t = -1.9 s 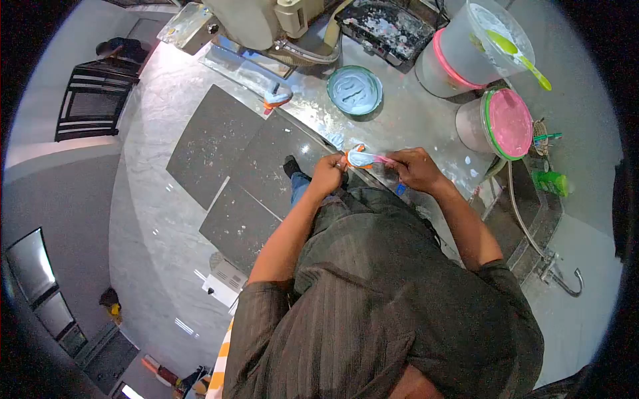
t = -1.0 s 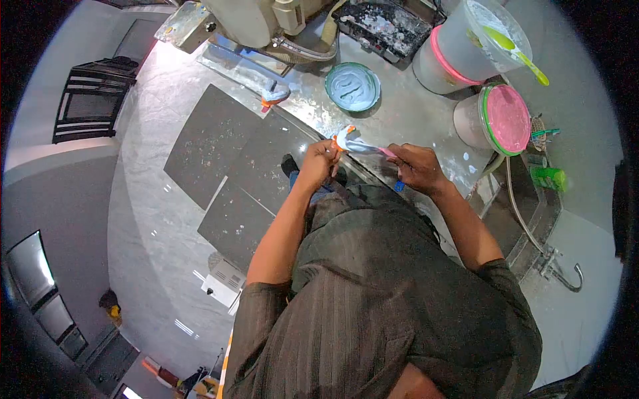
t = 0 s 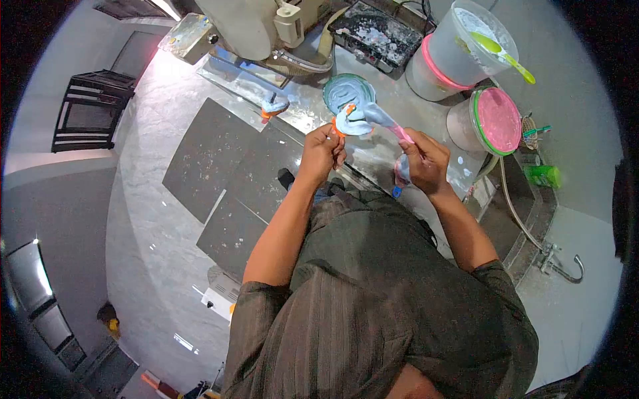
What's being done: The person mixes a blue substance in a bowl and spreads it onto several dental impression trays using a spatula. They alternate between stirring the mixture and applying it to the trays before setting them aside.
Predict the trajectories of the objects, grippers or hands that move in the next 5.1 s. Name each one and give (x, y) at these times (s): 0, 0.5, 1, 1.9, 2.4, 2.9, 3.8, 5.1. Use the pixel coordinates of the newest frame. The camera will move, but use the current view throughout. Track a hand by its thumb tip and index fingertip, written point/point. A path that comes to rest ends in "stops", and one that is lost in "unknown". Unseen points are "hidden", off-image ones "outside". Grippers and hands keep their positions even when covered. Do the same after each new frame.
pink-handled spatula: (395, 129) (389, 123) (390, 105) (350, 86) (358, 86) (357, 104) (367, 109) (348, 96)
green mixing bowl: (348, 95) (348, 95) (348, 95) (348, 95) (348, 95) (348, 95) (348, 95) (351, 109)
orange dental impression tray: (348, 123) (343, 107) (351, 89) (297, 115) (318, 89) (330, 74) (303, 128) hidden
left hand: (338, 128)/(341, 142) (336, 115)/(342, 129) (339, 99)/(349, 115) (291, 126)/(301, 131) (317, 104)/(326, 114) (331, 91)/(343, 103) (297, 136)/(306, 142) (346, 75)/(354, 80)
right hand: (403, 142)/(404, 132) (399, 137)/(400, 127) (394, 120)/(393, 107) (365, 95)/(364, 95) (366, 116)/(369, 88) (359, 155)/(376, 108) (372, 104)/(384, 114) (359, 112)/(361, 98)

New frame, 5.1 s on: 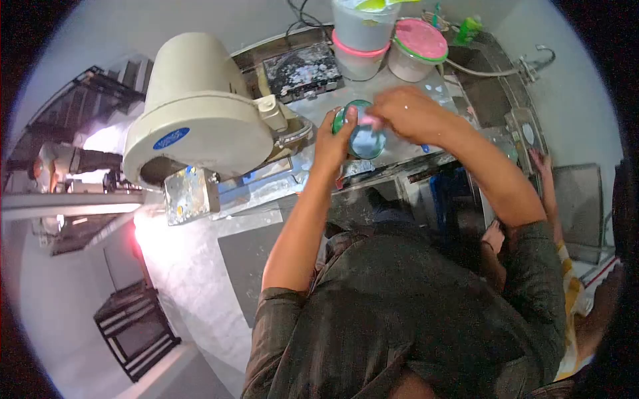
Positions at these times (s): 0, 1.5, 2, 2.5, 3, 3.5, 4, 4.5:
pink-handled spatula: (367, 121) (400, 79) (385, 127) (394, 138) (375, 156) (367, 162) (371, 147) (374, 148)
green mixing bowl: (359, 130) (368, 87) (361, 109) (359, 116) stops
orange dental impression tray: hidden hidden hidden (338, 154) (335, 173) (346, 162) (362, 140) (359, 133)
left hand: (349, 110)/(346, 110) (362, 79)/(356, 62) (341, 99)/(351, 100) (341, 149)/(334, 145) (344, 185)/(345, 182) (350, 171)/(355, 173) (368, 155)/(373, 161) (365, 149)/(372, 154)
right hand: (385, 123)/(375, 114) (410, 83)/(409, 92) (397, 126)/(387, 140) (406, 138)/(401, 153) (388, 155)/(382, 171) (377, 165)/(374, 179) (381, 162)/(383, 160) (385, 166)/(385, 155)

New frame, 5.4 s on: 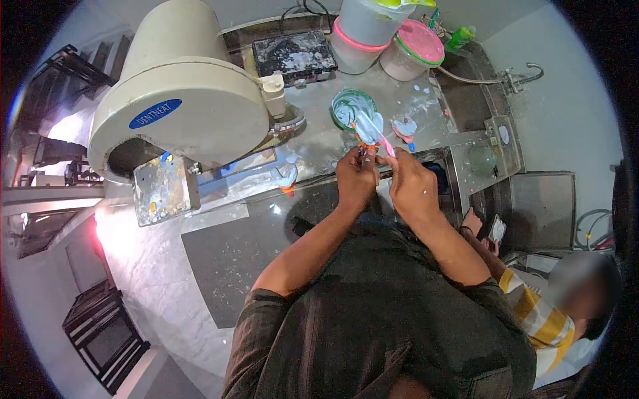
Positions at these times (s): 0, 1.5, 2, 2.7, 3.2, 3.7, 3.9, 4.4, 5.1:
pink-handled spatula: (382, 140) (384, 138) (398, 131) (372, 109) (368, 107) (368, 105) (369, 99) (367, 106) (360, 104)
green mixing bowl: (352, 110) (352, 110) (352, 110) (352, 110) (352, 110) (356, 114) (358, 110) (361, 129) (354, 117)
orange dental impression tray: (367, 132) (371, 136) (366, 140) (321, 173) (319, 168) (319, 167) (320, 167) hidden hidden
left hand: (373, 149)/(378, 155) (376, 153)/(381, 153) (369, 154)/(375, 155) (326, 184)/(332, 187) (325, 179)/(330, 182) (325, 178)/(328, 181) (326, 178)/(328, 179) (356, 120)/(339, 114) (369, 106)/(335, 102)
right hand: (394, 163)/(397, 152) (399, 161)/(400, 152) (415, 146)/(411, 150) (374, 106)/(387, 110) (368, 108)/(385, 108) (368, 106)/(378, 106) (371, 100)/(379, 100) (374, 107)/(374, 101) (372, 106)/(371, 101)

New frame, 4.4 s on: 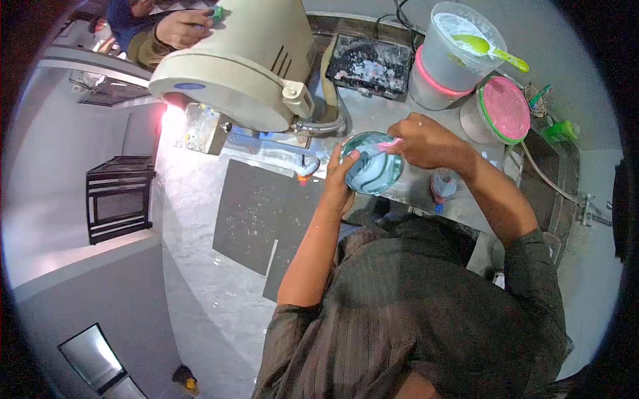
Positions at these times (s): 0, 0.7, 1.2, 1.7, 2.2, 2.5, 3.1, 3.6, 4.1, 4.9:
pink-handled spatula: (386, 146) (386, 140) (354, 183) (355, 177) (351, 178) (349, 179) (356, 174) (360, 170) (362, 165) (365, 161)
green mixing bowl: (370, 164) (362, 149) (342, 153) (279, 214) (288, 226) stops
left hand: (361, 153)/(359, 139) (370, 146)/(348, 127) (295, 164)/(316, 136) (247, 243)/(258, 206) (258, 249)/(271, 219) (258, 249)/(270, 221) (261, 247)/(273, 219) (262, 246)/(274, 219) unknown
right hand: (391, 150)/(398, 144) (397, 148)/(401, 143) (362, 180)/(361, 199) (365, 181)/(367, 187) (362, 183)/(367, 179) (363, 183)/(365, 178) (372, 178)/(366, 171) (377, 172)/(370, 166) (384, 168)/(370, 162) (387, 167)/(372, 160)

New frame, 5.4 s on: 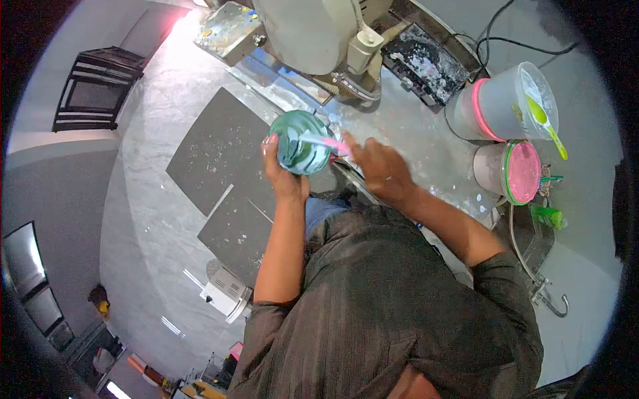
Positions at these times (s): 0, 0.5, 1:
pink-handled spatula: (332, 144) (349, 120) (355, 166)
green mixing bowl: (301, 142) (305, 128) (252, 129)
left hand: (269, 139)/(282, 128) (296, 123)/(290, 105) (204, 130)/(238, 112)
right hand: (364, 161)/(348, 144) (354, 137)/(357, 123) (360, 176)/(347, 186)

